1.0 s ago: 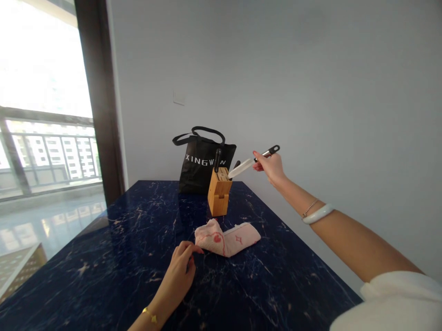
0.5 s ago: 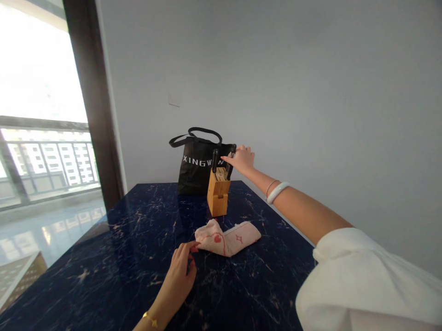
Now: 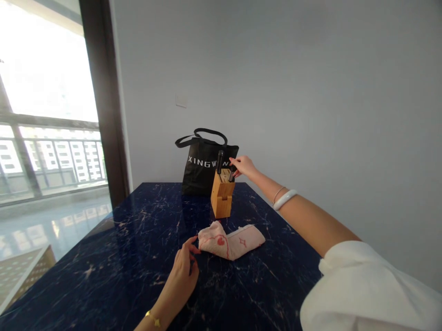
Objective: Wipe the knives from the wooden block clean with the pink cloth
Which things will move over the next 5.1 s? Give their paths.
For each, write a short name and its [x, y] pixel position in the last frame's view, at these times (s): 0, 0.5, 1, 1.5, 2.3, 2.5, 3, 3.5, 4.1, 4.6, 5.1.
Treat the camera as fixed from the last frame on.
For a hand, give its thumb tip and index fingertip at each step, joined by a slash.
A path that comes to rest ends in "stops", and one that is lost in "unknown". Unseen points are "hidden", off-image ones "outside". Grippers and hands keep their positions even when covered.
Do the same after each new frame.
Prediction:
small black-handled knife: [235, 171] [216, 162] [179, 234] [172, 229] [198, 234] [199, 233] [201, 233] [201, 237] stops
left hand: [192, 263]/[197, 240] [201, 250]/[208, 250] [182, 241]/[191, 239] [175, 237]/[178, 241] [194, 250]/[195, 253] [194, 251]/[196, 255] [195, 252]/[197, 250] [197, 254]/[198, 254] [196, 252]/[196, 256] stops
right hand: [228, 159]/[230, 166] [225, 186]/[207, 172] [184, 267]/[171, 251] [203, 247]/[200, 242] [202, 239]/[199, 240] [205, 236]/[204, 236] [205, 239]/[202, 241] stops

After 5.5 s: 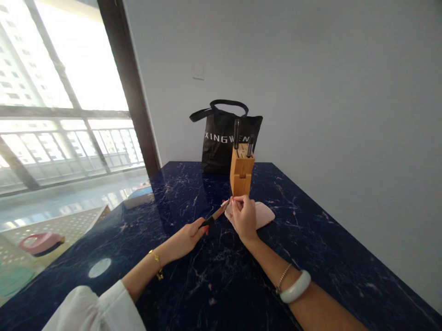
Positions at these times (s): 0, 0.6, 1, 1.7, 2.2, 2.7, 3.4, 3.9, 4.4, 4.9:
pink patterned cloth: [257, 215] [250, 218] [250, 218] [258, 214] [250, 217] [254, 216] [248, 218] [258, 214] [249, 218] [249, 218]
left hand: [207, 228]/[207, 233] [206, 224]/[206, 231] [207, 226]/[207, 231] [208, 228]/[207, 234] [207, 226]/[207, 231] [207, 226]/[206, 232] [206, 224]/[206, 231] [202, 215]/[206, 226] [208, 227]/[203, 226] [207, 227]/[204, 227]
right hand: [235, 199]/[235, 202] [217, 214]/[216, 217] [216, 215]/[214, 218] [239, 199]/[238, 201] [215, 216]/[213, 219] [228, 204]/[226, 204] [214, 217]/[213, 220] [236, 199]/[236, 201] [214, 214]/[212, 215] [214, 216]/[213, 217]

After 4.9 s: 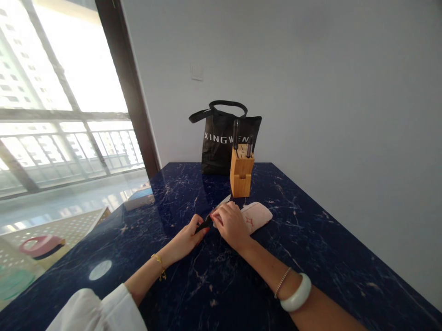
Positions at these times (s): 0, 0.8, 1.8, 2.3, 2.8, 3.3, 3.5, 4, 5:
small black-handled knife: [212, 217] [213, 220] [212, 214] [214, 211] [214, 213] [209, 217] [215, 210] [209, 219] [217, 210]
pink patterned cloth: [249, 218] [251, 218] [247, 218] [236, 223] [234, 225] [243, 221] [243, 221] [241, 221] [244, 219]
left hand: [207, 228]/[204, 228] [208, 232]/[204, 231] [209, 224]/[207, 225] [192, 208]/[210, 219] [193, 206]/[211, 217] [208, 221]/[212, 214] [209, 226]/[212, 208] [210, 231]/[209, 204] [205, 218]/[206, 211]
right hand: [214, 216]/[214, 218] [223, 208]/[222, 211] [216, 215]/[215, 218] [199, 233]/[200, 238] [195, 238]/[196, 243] [213, 214]/[214, 219] [217, 211]/[217, 215] [213, 215]/[213, 219] [223, 209]/[221, 213]

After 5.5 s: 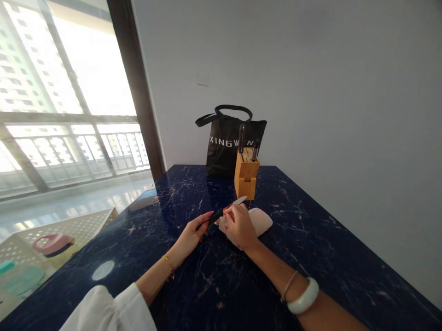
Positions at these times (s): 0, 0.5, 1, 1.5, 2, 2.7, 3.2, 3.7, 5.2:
small black-handled knife: [223, 211] [212, 202] [227, 210] [292, 154] [262, 144] [262, 148] stops
pink patterned cloth: [253, 222] [249, 223] [214, 229] [214, 229] [214, 229] [230, 234] [239, 243] [259, 237] [298, 238]
left hand: [212, 222]/[213, 212] [203, 214]/[199, 201] [213, 246]/[205, 213] [216, 238]/[223, 218] [214, 236]/[223, 219] [215, 233]/[216, 216] [191, 272]/[197, 273] [226, 243]/[220, 218] [243, 259]/[260, 240]
right hand: [228, 212]/[225, 214] [214, 221]/[209, 209] [222, 219]/[218, 208] [297, 151]/[292, 149] [264, 138]/[261, 139] [264, 204]/[270, 208] [273, 223]/[275, 221] [288, 203]/[290, 198] [336, 220]/[341, 218]

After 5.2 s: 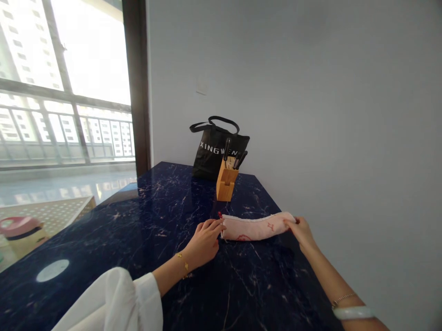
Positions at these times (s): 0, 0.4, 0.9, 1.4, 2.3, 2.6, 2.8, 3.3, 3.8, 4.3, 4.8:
long black-handled knife: [238, 160] [238, 160] [238, 160] [239, 160] [268, 165] stops
small black-handled knife: [242, 160] [242, 160] [242, 160] [243, 159] [272, 162] stops
pink patterned cloth: [254, 228] [237, 227] [232, 223] [232, 223] [232, 223] [238, 224] [241, 226] [249, 218] [255, 212] stops
wooden knife block: [227, 180] [227, 180] [227, 180] [226, 178] [252, 183] stops
left hand: [213, 243]/[228, 230] [209, 236]/[220, 228] [209, 233]/[214, 213] [210, 237]/[218, 223] [209, 235]/[217, 225] [211, 235]/[221, 226] [210, 233]/[221, 227] [208, 234]/[219, 229] [209, 237]/[217, 229] [214, 243]/[218, 229] [213, 243]/[219, 229]
right hand: [286, 220]/[290, 220] [250, 216]/[249, 208] [228, 194]/[240, 185] [221, 187]/[238, 178] [250, 193]/[267, 189] [251, 212]/[258, 208] [251, 220]/[257, 205] unknown

